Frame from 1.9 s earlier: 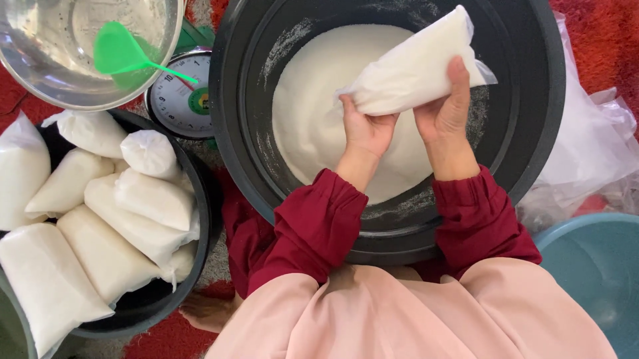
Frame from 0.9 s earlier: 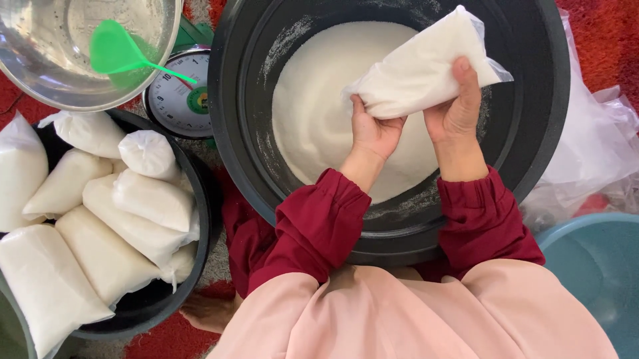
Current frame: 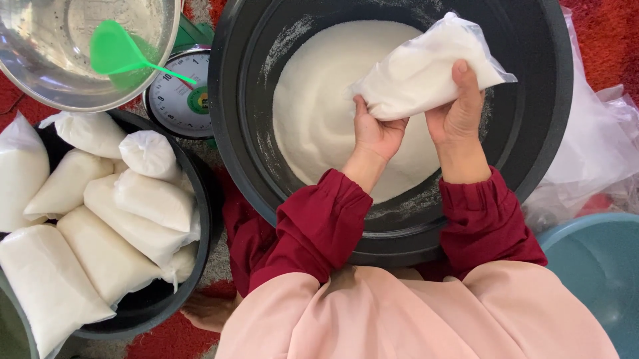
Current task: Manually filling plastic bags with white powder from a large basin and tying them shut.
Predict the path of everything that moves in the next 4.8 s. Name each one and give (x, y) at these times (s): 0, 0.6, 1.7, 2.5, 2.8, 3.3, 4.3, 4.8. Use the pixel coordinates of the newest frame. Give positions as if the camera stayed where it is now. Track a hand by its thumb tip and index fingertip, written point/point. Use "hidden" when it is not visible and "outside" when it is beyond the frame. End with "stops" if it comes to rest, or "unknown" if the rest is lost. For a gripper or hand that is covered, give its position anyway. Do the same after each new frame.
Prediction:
clear plastic powder bag: (429, 70) (429, 74) (430, 78) (433, 78) (435, 76) (447, 72) (426, 83) (414, 80)
left hand: (354, 97)/(383, 85) (355, 97)/(383, 85) (356, 100)/(385, 87) (352, 98)/(390, 86) (357, 104)/(403, 104) (383, 86)/(382, 117) (336, 97)/(341, 81) (333, 99)/(338, 82)
right hand: (459, 71)/(457, 46) (456, 71)/(456, 46) (456, 72)/(459, 50) (457, 72)/(461, 52) (457, 71)/(461, 55) (472, 66)/(478, 48) (484, 69)/(488, 61) (484, 66)/(488, 52)

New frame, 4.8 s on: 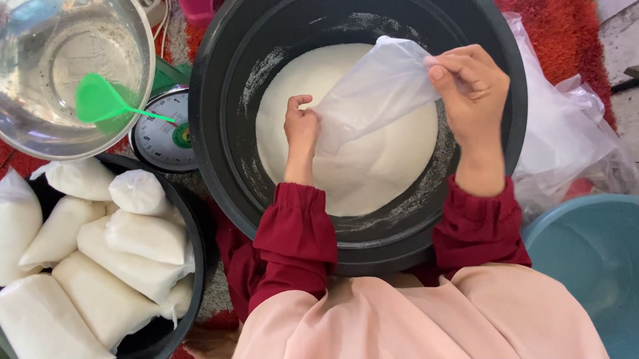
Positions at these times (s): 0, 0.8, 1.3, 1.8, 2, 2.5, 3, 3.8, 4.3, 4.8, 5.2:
clear plastic powder bag: (375, 90) (387, 78) (387, 85) (390, 76) (394, 70) (392, 69) (390, 70) (378, 76) (381, 77) (391, 69) (399, 63)
left hand: (308, 116)/(311, 99) (327, 98)/(322, 86) (335, 101)/(324, 83) (337, 98)/(328, 96) (321, 91)/(313, 77) (338, 98)/(325, 74) (327, 93)/(321, 73) (315, 114)/(310, 78) (318, 96)/(308, 75) (282, 88)/(306, 88) (327, 84)/(334, 61)
right hand: (427, 71)/(430, 59) (421, 41)/(432, 45) (432, 37)/(441, 41) (446, 35)/(450, 35) (447, 36)/(456, 34) (453, 37)/(446, 34) (458, 36)/(445, 19) (432, 59)/(415, 24) (445, 45)/(425, 37) (463, 34)/(451, 28) (473, 25)/(463, 20)

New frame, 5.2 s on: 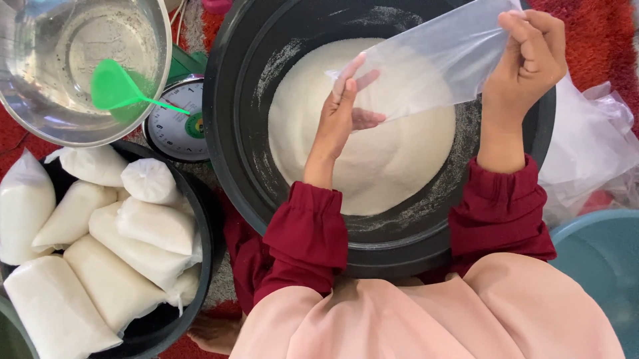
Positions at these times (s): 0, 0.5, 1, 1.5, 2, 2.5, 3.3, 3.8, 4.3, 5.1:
clear plastic powder bag: (424, 60) (418, 64) (421, 73) (619, 70) (584, 124) hidden hidden hidden hidden (576, 100)
knotted plastic bag of white powder: (60, 309) (60, 309) (60, 309) (60, 309) (60, 309) (60, 309) (60, 309) (60, 309) (15, 332) (186, 186)
left hand: (349, 80)/(356, 56) (336, 82)/(340, 76) (342, 85)/(348, 84) (342, 87)/(342, 78) (338, 85)/(338, 76) (329, 79)/(335, 74) (289, 158)/(267, 146) (50, 279)/outside (73, 274)/outside (253, 214)/(192, 242)
right hand: (507, 22)/(497, 16) (492, 25)/(487, 25) (497, 38)/(489, 28) outside (592, 147)/(607, 136) (508, 62)/(516, 46) (379, 109)/(377, 92) (376, 110)/(374, 91) (380, 105)/(379, 84) (348, 119)/(343, 105)

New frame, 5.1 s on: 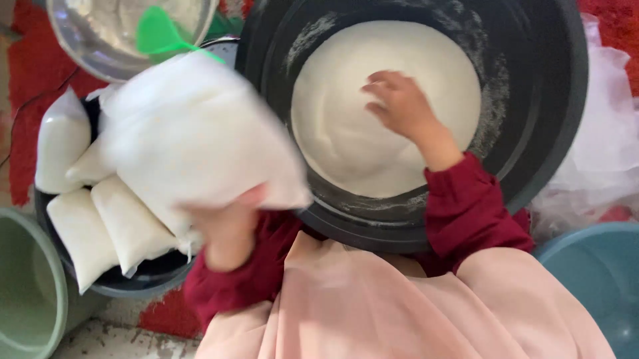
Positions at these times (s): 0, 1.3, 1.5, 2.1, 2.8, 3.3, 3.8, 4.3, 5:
knotted plastic bag of white powder: (200, 140) (387, 73) (388, 71) (385, 76) (388, 75) (393, 75) stops
left hand: (261, 186)/(199, 203) (383, 96)/(388, 70) (383, 85)/(381, 65) (370, 64)/(369, 60) (380, 85)/(381, 72) (387, 78)/(388, 76) (385, 74)/(387, 76) (387, 73)/(384, 75) (390, 77)/(389, 76)
right hand: (368, 106)/(365, 90) (382, 112)/(394, 47) (381, 112)/(397, 46) (383, 91)/(391, 60) (386, 89)/(394, 68) (393, 73)/(398, 70) stops

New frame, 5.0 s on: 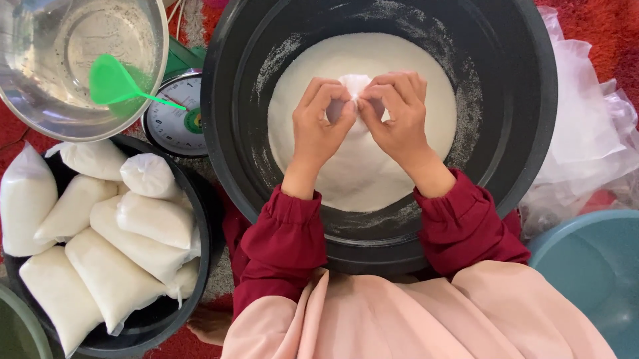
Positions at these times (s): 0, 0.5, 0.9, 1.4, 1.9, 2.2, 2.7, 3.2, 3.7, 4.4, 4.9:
left hand: (352, 101)/(351, 101) (356, 105)/(352, 99) (351, 107)/(349, 107) (355, 107)/(347, 107) (348, 107)/(353, 89) (348, 106)/(347, 102) (338, 107)/(340, 78) (338, 93)/(345, 85) (357, 100)/(358, 91) (349, 98)/(346, 85) (344, 99)/(341, 85)
right hand: (357, 96)/(361, 98) (355, 99)/(357, 97) (355, 98)/(358, 99) (356, 97)/(359, 99) (359, 98)/(362, 97) (366, 104)/(369, 95) (368, 102)/(368, 92) (356, 111)/(367, 81) (368, 100)/(371, 96) (381, 100)/(385, 92) (380, 96)/(386, 91)

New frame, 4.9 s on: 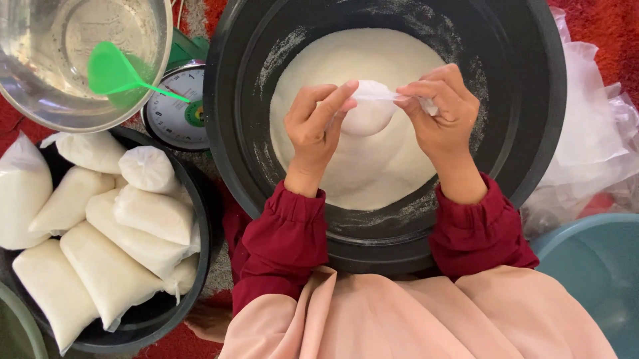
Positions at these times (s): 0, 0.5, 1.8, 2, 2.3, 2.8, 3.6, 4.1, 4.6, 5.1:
knotted plastic bag of white powder: (367, 107) (368, 108) (369, 102) (378, 104) (373, 105) (379, 106) (384, 102) (389, 102) (377, 98) (418, 90)
left hand: (355, 98)/(355, 84) (361, 103)/(367, 86) (372, 131)/(330, 65) (389, 137)/(377, 74) (385, 134)/(378, 73) (386, 132)/(378, 75) (387, 135)/(379, 72) (395, 113)/(399, 79) (313, 80)/(352, 90) (306, 98)/(331, 109)
right hand: (392, 95)/(400, 92) (383, 112)/(386, 106) (408, 94)/(409, 87) (425, 106)/(402, 104) (388, 97)/(379, 93) (395, 79)/(397, 74) (413, 77)/(418, 72) (451, 68)/(451, 46) (424, 103)/(395, 121) (503, 92)/(455, 63)

